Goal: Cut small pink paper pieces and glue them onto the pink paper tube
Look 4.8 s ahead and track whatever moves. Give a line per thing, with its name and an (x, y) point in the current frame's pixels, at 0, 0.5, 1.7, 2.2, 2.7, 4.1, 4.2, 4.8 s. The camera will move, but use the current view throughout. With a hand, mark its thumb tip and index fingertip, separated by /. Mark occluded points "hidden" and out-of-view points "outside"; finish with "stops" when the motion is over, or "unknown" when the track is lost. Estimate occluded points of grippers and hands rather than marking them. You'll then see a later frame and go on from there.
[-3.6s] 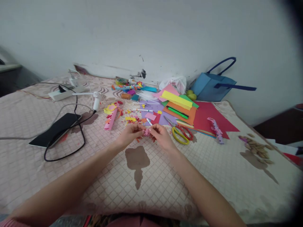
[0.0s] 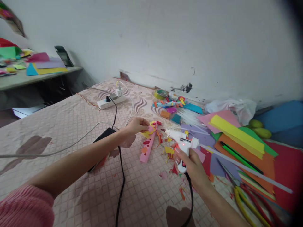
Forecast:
white hot glue gun: (183, 144) (180, 146) (159, 134) (159, 133) (166, 134) (194, 146) stops
left hand: (151, 130)/(150, 128) (149, 137)/(150, 133) (144, 136)/(144, 132) (145, 137)/(144, 132) (148, 136)/(148, 132) (165, 176)/(164, 174) (166, 175)/(165, 173) (166, 173)/(165, 173)
right hand: (177, 149)/(180, 159) (173, 154)/(178, 164) (161, 142)/(162, 146) (162, 142)/(162, 145) (168, 143)/(175, 149) (187, 152)/(193, 164) stops

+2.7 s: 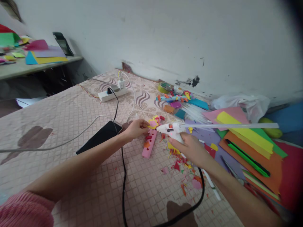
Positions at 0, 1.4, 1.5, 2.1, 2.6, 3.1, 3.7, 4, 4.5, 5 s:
white hot glue gun: (172, 130) (198, 140) (198, 140) (199, 140) (200, 142) (195, 151) (193, 159) stops
left hand: (150, 131)/(150, 127) (166, 171)/(166, 169) (167, 171)/(166, 168) (168, 169)/(167, 168) (167, 168)/(168, 170) (152, 146)/(157, 146) (149, 149)/(152, 150) stops
right hand: (171, 138)/(178, 146) (192, 149)/(198, 161) (192, 150)/(197, 161) (192, 149)/(198, 162) (193, 150)/(199, 164) (190, 162)/(197, 176) (189, 170)/(198, 187) (188, 170)/(198, 186) (188, 171)/(199, 187) (188, 171)/(201, 188)

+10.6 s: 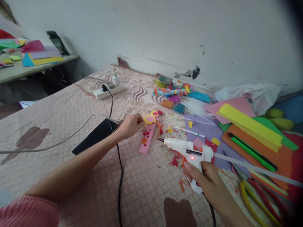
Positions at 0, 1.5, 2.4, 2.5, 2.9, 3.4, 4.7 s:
white hot glue gun: (191, 152) (185, 142) (133, 107) (134, 107) (133, 110) stops
left hand: (143, 123)/(143, 124) (135, 131)/(134, 133) (123, 121)/(124, 118) (126, 122)/(127, 119) (130, 127)/(132, 125) (141, 130)/(144, 131) (141, 130)/(146, 130)
right hand: (185, 162)/(194, 179) (182, 151)/(184, 162) (129, 113)/(133, 110) (131, 114)/(133, 113) (154, 115)/(151, 115) (160, 133)/(150, 130) (159, 131)/(148, 128)

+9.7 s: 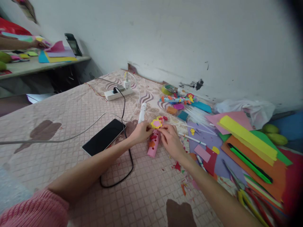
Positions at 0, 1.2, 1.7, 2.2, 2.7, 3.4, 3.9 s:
right hand: (164, 135)/(156, 130) (163, 135)/(154, 130) (162, 135)/(153, 130) (162, 136)/(154, 131) (162, 136)/(153, 131) (167, 134)/(158, 129) (171, 136)/(166, 130)

